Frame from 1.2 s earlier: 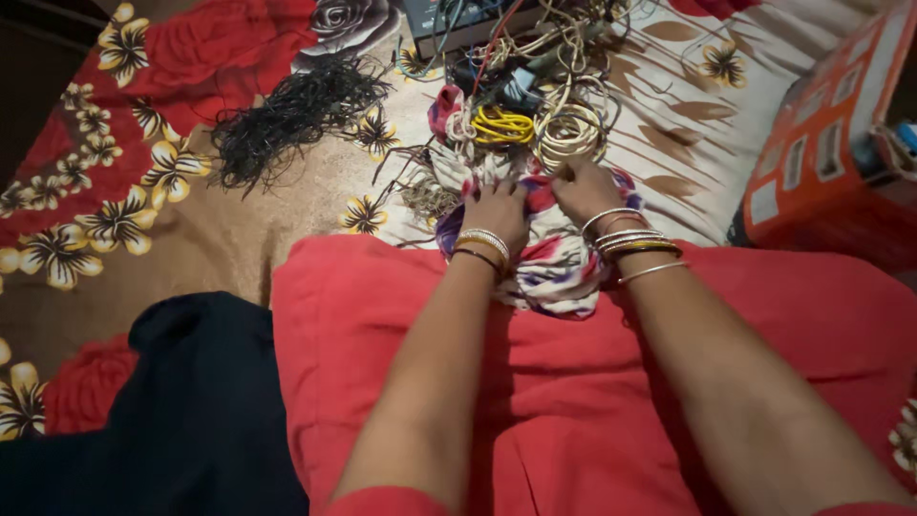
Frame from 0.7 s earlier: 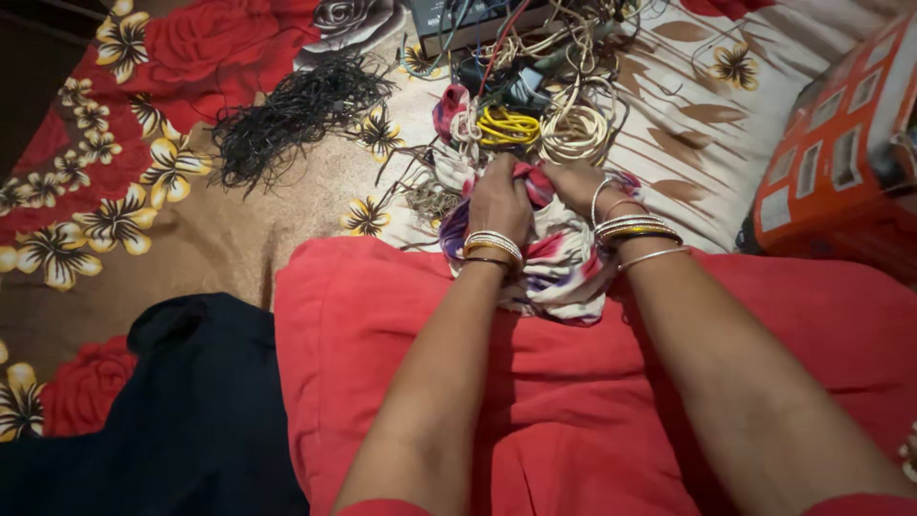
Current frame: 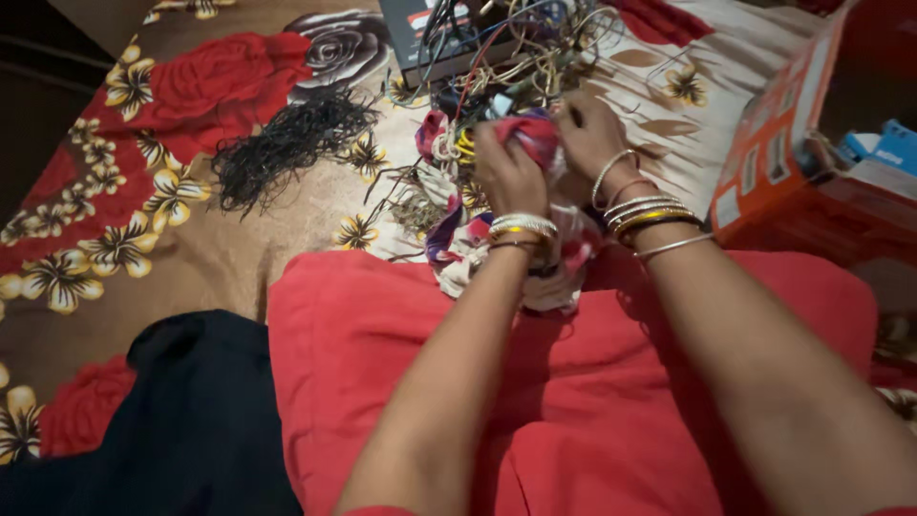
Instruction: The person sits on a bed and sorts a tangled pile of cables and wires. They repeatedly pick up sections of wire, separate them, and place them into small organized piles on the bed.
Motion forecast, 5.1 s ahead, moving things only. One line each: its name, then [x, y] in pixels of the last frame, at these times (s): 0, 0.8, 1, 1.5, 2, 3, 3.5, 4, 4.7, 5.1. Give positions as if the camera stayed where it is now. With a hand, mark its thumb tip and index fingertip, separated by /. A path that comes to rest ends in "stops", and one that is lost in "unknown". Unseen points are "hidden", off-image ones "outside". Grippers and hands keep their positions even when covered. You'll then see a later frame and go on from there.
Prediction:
white, pink and purple cloth: [537, 201] [525, 219] [523, 219] [538, 227] [538, 211] [554, 223] [564, 235] [547, 232] [542, 225] [528, 222]
short thin yellow and dark wire: hidden [553, 162] [586, 154] [556, 170] [574, 134] [549, 125] [583, 98] [647, 52] outside outside
left hand: [510, 138]/[507, 130] [443, 108]/[415, 113] [446, 100]/[422, 114] [504, 126]/[470, 119] [429, 114]/[425, 123] [541, 104]/[524, 99] [584, 121]/[580, 100] [531, 144]/[521, 126] [516, 140]/[511, 120] [490, 141]/[465, 115]
right hand: [556, 112]/[563, 112] [572, 176]/[558, 166] [595, 166]/[579, 160] [570, 202]/[547, 192] [584, 143]/[569, 152] [555, 137]/[554, 132] [594, 114]/[584, 100] [708, 51]/[689, 54] outside [786, 15]/[773, 9]

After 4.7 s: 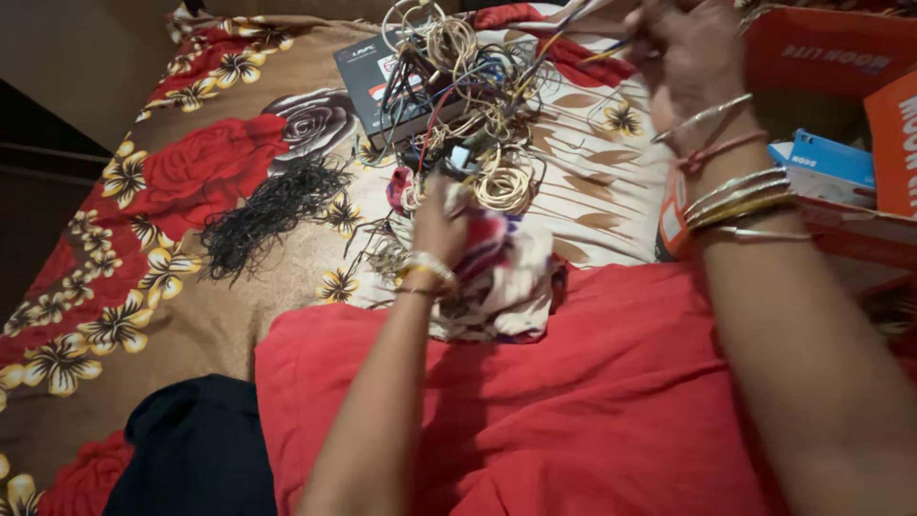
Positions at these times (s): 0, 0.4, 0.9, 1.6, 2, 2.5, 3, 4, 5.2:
white, pink and purple cloth: [496, 269] [486, 268] [481, 313] stops
tangled bundle of thin black wires: [272, 211] [272, 211] [272, 211] [272, 211] [272, 211] [272, 211] [267, 229] [265, 226] [284, 149]
short thin yellow and dark wire: [562, 40] [616, 64] [456, 156] [415, 168] [371, 184] [334, 233] [341, 246] [355, 272] [355, 272]
left hand: [458, 197]/[451, 181] [438, 200]/[413, 180] [442, 169]/[441, 166] [401, 193]/[405, 191] [342, 204]/[345, 197] [323, 240]/[317, 227] [268, 232]/[252, 204] [257, 223]/[261, 223] [292, 165]/[268, 130]
right hand: [634, 9]/[637, 14] [665, 72]/[654, 68] [472, 150]/[463, 151] [444, 165]/[438, 159] [400, 187]/[399, 187] [335, 231]/[333, 214] [295, 253]/[269, 201] [286, 231]/[285, 223] [307, 171]/[309, 172]

